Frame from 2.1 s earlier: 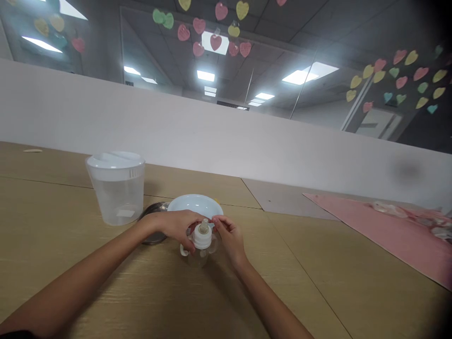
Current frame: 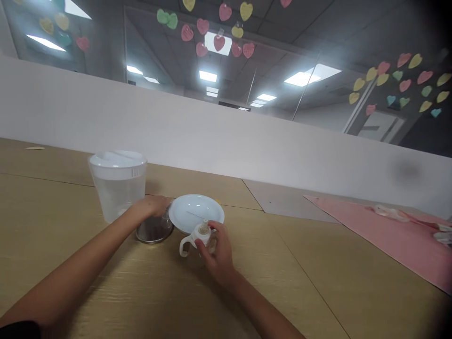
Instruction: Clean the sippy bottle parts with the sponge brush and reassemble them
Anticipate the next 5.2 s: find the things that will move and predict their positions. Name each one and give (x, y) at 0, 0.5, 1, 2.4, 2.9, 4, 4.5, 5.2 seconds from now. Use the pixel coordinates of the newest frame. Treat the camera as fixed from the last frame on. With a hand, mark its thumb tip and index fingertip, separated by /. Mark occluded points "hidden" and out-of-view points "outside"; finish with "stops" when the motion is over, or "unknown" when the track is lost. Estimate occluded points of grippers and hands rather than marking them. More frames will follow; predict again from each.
clear dome cap: hidden hidden (209, 226) (204, 226) (204, 226) (200, 214) hidden hidden
left hand: (168, 211)/(176, 204) (162, 208)/(166, 200) (206, 233)/(215, 223) (202, 234)/(210, 222) (202, 236)/(210, 224) (205, 220)/(209, 205) unknown

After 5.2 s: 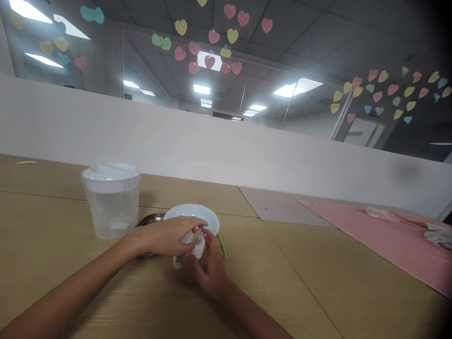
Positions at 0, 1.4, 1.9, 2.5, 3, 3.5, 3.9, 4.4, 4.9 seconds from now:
white screw collar: (198, 245) (195, 241) (194, 244) (192, 241) (197, 235) (199, 234) (191, 203) (182, 197) (181, 206)
silicone spout with weighted straw: (198, 237) (196, 235) (194, 235) (191, 232) (195, 228) (201, 232) (191, 195) (182, 193) (181, 203)
left hand: (194, 243)/(209, 228) (199, 250)/(207, 218) (196, 250)/(207, 218) (196, 246)/(206, 214) (197, 243)/(207, 206) (193, 245)/(213, 209) (192, 211)/(191, 179) (186, 203)/(179, 179) (184, 210)/(183, 190)

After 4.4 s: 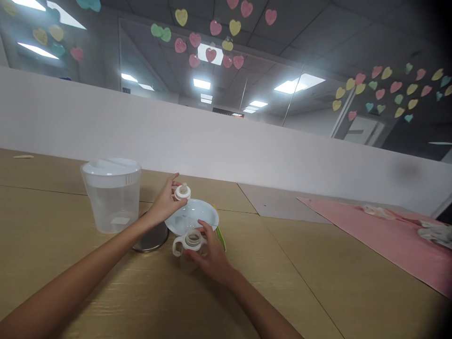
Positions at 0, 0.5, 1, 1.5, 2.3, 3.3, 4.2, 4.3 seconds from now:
white screw collar: (183, 193) (182, 201) (184, 213) (210, 230) (210, 241) (209, 239) (210, 242) (212, 241)
silicone spout with weighted straw: (184, 188) (182, 199) (184, 208) (204, 224) (199, 236) (198, 230) (194, 232) (195, 230)
left hand: (188, 199)/(181, 175) (185, 206)/(184, 186) (187, 217)/(189, 199) (208, 240)/(213, 224) (202, 252)/(202, 241) (203, 238)/(209, 233) (200, 235)/(205, 235) (205, 233)/(206, 234)
right hand: (187, 251)/(198, 221) (187, 251)/(197, 223) (187, 252)/(195, 224) (207, 239)/(215, 219) (206, 251)/(213, 227) (204, 248)/(215, 229) (205, 254)/(215, 232) (209, 254)/(217, 229)

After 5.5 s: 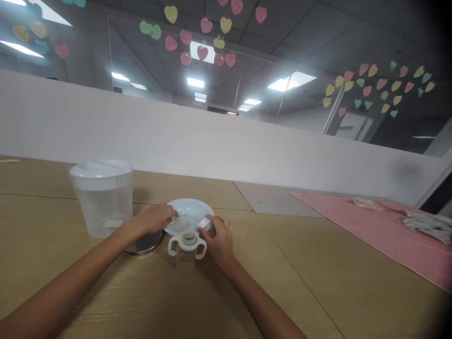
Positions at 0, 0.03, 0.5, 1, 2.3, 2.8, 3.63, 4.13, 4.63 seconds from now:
white screw collar: (206, 224) (205, 224) (205, 225) (194, 226) stops
translucent pitcher with white lid: (104, 198) (104, 198) (104, 198) hidden (149, 174) (163, 173) (129, 180) (117, 194) (105, 196)
left hand: (169, 218)/(178, 217) (169, 218)/(178, 216) (128, 168)/(123, 152) unknown
right hand: (200, 227)/(205, 217) (201, 227)/(205, 217) (203, 226)/(204, 219) (205, 226)/(201, 227) (204, 226)/(205, 222) (204, 227)/(205, 222) (205, 226)/(206, 221) (204, 226)/(206, 219) (220, 230)/(220, 218)

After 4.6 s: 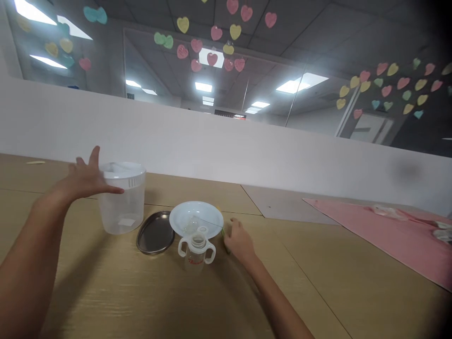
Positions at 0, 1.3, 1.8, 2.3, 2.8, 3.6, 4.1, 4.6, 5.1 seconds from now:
silicone spout with weighted straw: hidden hidden hidden (195, 226) (191, 227) (190, 197) (192, 200) (197, 196) (197, 195)
yellow sponge brush with green handle: (224, 229) (225, 204) (224, 204) (222, 204) (221, 204) (209, 207) (210, 211) (215, 206) (215, 206)
left hand: (125, 183)/(101, 143) (194, 226)/(197, 216) (185, 220)/(192, 214) (190, 227)/(197, 228) (190, 230)/(192, 229) (196, 198)/(196, 199) (198, 200)/(197, 207) (200, 196)/(199, 201) (198, 198)/(195, 199)
right hand: (229, 234)/(229, 222) (232, 227)/(229, 214) (232, 228)/(227, 215) (231, 229)/(226, 215) (230, 226)/(226, 215) (220, 227)/(213, 221) (216, 228)/(211, 237) (222, 224)/(215, 234) (222, 223)/(218, 234)

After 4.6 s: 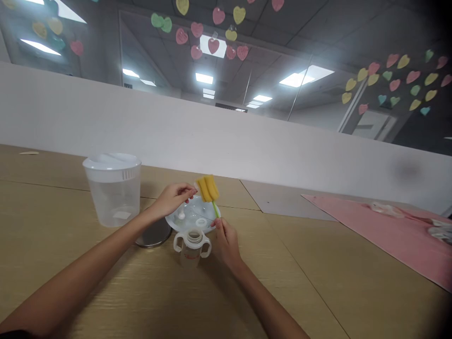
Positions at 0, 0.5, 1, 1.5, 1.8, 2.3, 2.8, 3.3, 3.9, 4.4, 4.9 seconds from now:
clear dome cap: hidden hidden hidden hidden hidden hidden hidden hidden hidden (186, 197) (186, 184)
silicone spout with weighted straw: (195, 189) (193, 189) (196, 191) (188, 182) (186, 179) (184, 178) (158, 201) (157, 211) (153, 214) stops
yellow sponge brush with green handle: (213, 201) (213, 200) (216, 199) (201, 208) (196, 212) (205, 202) (210, 200) stops
left hand: (197, 190)/(197, 195) (196, 192)/(193, 192) (195, 193)/(193, 195) (191, 185)/(185, 183) (191, 182)/(184, 182) (184, 172)/(188, 179) (161, 196)/(157, 198) (162, 205)/(160, 207) (194, 216)/(195, 212) (192, 200)/(193, 195) (189, 191)/(180, 156)
right hand: (219, 218)/(212, 228) (220, 218)/(215, 228) (219, 217)/(216, 226) (211, 224)/(210, 232) (208, 226)/(209, 233) (215, 220)/(212, 229) (217, 218)/(213, 227) (217, 218)/(213, 227) (217, 218)/(213, 226) (220, 217)/(215, 226) (216, 219)/(211, 227)

